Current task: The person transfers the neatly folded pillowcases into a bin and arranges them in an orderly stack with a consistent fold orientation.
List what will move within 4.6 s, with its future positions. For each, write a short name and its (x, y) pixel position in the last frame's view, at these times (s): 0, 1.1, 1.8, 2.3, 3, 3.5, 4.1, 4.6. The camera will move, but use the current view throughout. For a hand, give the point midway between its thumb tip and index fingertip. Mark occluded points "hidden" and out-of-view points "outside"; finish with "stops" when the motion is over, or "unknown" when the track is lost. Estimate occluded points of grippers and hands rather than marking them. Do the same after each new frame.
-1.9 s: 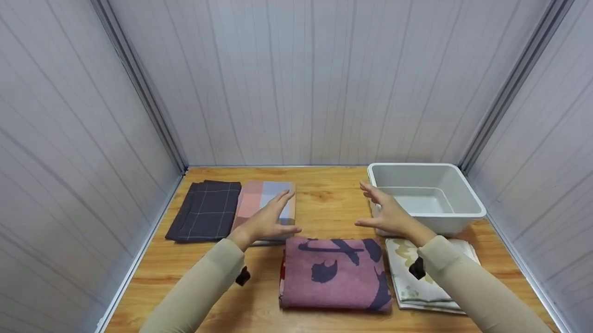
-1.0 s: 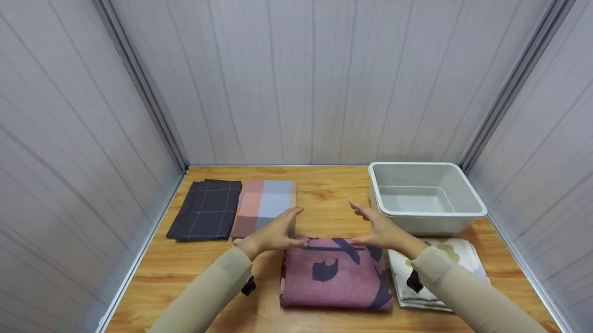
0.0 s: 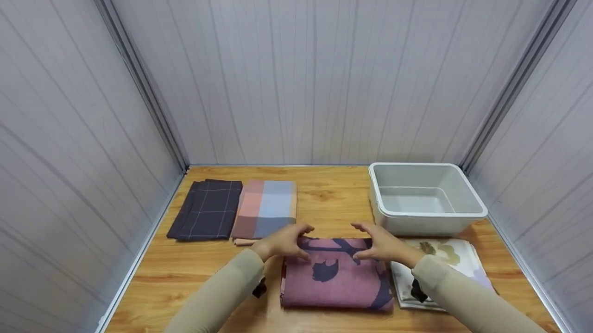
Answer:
folded purple patterned pillowcase: (336, 273) (336, 273) (337, 274) (336, 274) (333, 262) (329, 248) (324, 240) (327, 235)
left hand: (310, 242) (308, 247) (306, 255) (303, 249) (300, 238) (295, 223) (289, 218) (286, 219)
right hand: (350, 238) (353, 249) (358, 259) (361, 257) (363, 250) (361, 239) (364, 234) (363, 216)

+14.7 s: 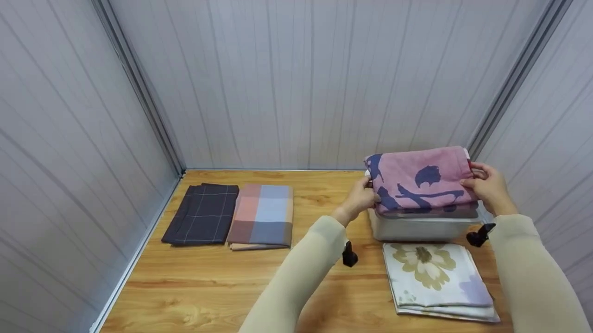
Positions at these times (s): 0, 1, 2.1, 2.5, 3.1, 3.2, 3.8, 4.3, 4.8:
folded purple patterned pillowcase: (422, 181) (422, 193) (412, 201) stops
left hand: (376, 186) (387, 192) (385, 193) (374, 194) (368, 207) (368, 210) (372, 230) (378, 244) (385, 252)
right hand: (459, 171) (453, 186) (458, 185) (454, 184) (454, 186) (453, 187) (437, 201) (424, 219) (423, 221)

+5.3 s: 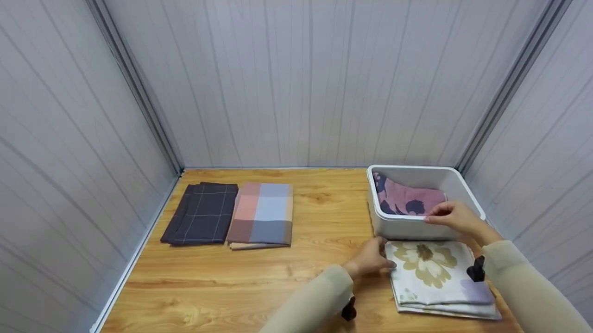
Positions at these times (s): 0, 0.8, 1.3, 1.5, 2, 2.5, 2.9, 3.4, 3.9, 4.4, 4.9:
folded white floral pillowcase: (438, 277) (438, 277) (438, 277) (441, 277) (433, 277) (410, 274) (392, 273) (375, 271) (356, 269) (343, 268) (339, 267)
left hand: (389, 255) (390, 252) (394, 250) (391, 251) (385, 252) (365, 250) (349, 247) (334, 245) (316, 245) (305, 243) (301, 241)
right hand: (423, 218) (424, 218) (424, 218) (423, 218) (423, 218) (423, 218) (422, 218) (423, 218) (422, 218) (406, 206) (372, 203)

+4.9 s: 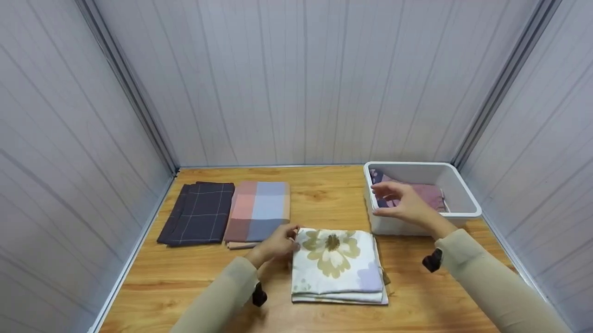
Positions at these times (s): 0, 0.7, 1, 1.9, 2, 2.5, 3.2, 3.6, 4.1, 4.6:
folded white floral pillowcase: (337, 265) (332, 264) (333, 264) (332, 265) (332, 265) (327, 268) (324, 261) (322, 246) (317, 234) (317, 213)
left hand: (298, 239) (294, 238) (294, 239) (294, 242) (294, 242) (291, 241) (292, 239) (289, 219) (292, 201) (296, 183)
right hand: (369, 200) (343, 224) (342, 230) (345, 240) (346, 242) (350, 247) (347, 242) (350, 233) (348, 234) (346, 221)

